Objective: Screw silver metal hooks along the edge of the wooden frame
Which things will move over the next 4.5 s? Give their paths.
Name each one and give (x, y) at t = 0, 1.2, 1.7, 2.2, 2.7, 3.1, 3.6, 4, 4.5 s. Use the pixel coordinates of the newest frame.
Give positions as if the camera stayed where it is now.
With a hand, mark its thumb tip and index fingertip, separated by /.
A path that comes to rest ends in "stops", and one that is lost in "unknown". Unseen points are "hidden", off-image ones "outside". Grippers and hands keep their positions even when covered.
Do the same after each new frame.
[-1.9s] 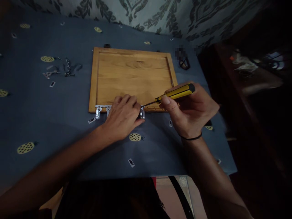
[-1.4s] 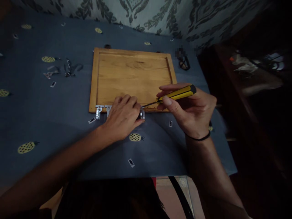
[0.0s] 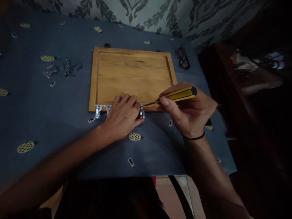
yellow and black screwdriver: (172, 97) (174, 97) (172, 96) (186, 94) (173, 97) (172, 97) (174, 98) (177, 97) (174, 99)
right hand: (156, 100)/(158, 98) (160, 95)/(162, 99) (161, 100)/(158, 93) (175, 92)/(172, 94) (159, 97)/(161, 99) (156, 99)/(161, 100) (160, 95)/(167, 104) (165, 95)/(165, 97) (162, 96)/(164, 102)

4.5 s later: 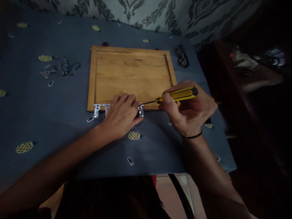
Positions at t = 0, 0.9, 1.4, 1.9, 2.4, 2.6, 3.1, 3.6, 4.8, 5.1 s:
yellow and black screwdriver: (172, 97) (171, 99) (171, 98) (169, 96) (173, 97) (172, 97) (169, 97) (185, 97) (169, 97) (167, 96)
right hand: (160, 94)/(162, 100) (161, 98)/(159, 98) (160, 98)/(160, 99) (154, 98)/(160, 99) (157, 98)/(163, 100) (156, 98)/(162, 100) (153, 101)/(157, 100) (170, 91)/(171, 100) (158, 97)/(154, 94) (155, 98)/(154, 100)

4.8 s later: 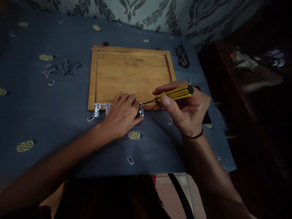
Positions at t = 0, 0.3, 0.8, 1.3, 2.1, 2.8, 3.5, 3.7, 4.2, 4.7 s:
yellow and black screwdriver: (170, 96) (168, 95) (169, 95) (181, 94) (170, 94) (176, 93) (172, 95) stops
right hand: (158, 97)/(154, 93) (156, 98)/(154, 100) (154, 95)/(155, 98) (166, 93)/(163, 94) (158, 93)/(156, 94) (167, 90)/(163, 92) (161, 94)/(160, 97) (160, 94)/(159, 98) (150, 98)/(158, 103) (157, 93)/(163, 103)

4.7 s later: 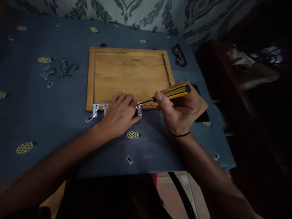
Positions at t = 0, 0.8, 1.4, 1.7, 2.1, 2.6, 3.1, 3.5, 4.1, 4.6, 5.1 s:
yellow and black screwdriver: (167, 95) (168, 94) (164, 91) (165, 92) (181, 89) (167, 93) (165, 93) (165, 93) (170, 92) (170, 94) (169, 95)
right hand: (153, 91)/(159, 102) (157, 90)/(159, 100) (157, 92)/(153, 91) (151, 95)/(157, 97) (173, 86)/(166, 88) (157, 92)/(158, 95) (151, 93)/(156, 97) (149, 94)/(159, 100) (163, 88)/(159, 91) (162, 91)/(158, 93) (161, 93)/(157, 94)

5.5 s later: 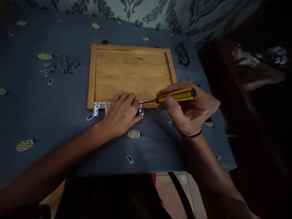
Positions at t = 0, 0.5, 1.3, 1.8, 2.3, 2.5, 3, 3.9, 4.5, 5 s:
yellow and black screwdriver: (171, 97) (176, 94) (173, 93) (170, 93) (168, 94) (169, 94) (174, 93) (169, 94) stops
right hand: (162, 97)/(158, 98) (170, 91)/(166, 90) (167, 90)/(163, 91) (161, 92)/(158, 93) (154, 96)/(157, 99) (153, 95)/(159, 98) (166, 91)/(161, 93) (152, 96)/(158, 98) (159, 93)/(156, 91) (160, 91)/(159, 90)

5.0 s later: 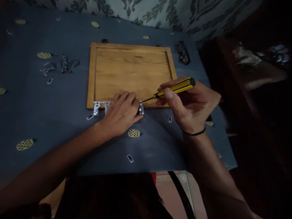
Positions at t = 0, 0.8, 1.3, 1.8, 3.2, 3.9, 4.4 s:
yellow and black screwdriver: (171, 91) (170, 94) (177, 92) (171, 93) (168, 94) (179, 89) (175, 90)
right hand: (161, 90)/(160, 89) (158, 92)/(158, 96) (164, 90)/(163, 94) (156, 93)/(160, 94) (149, 96)/(159, 98) (161, 88)/(166, 93) (159, 88)/(164, 95)

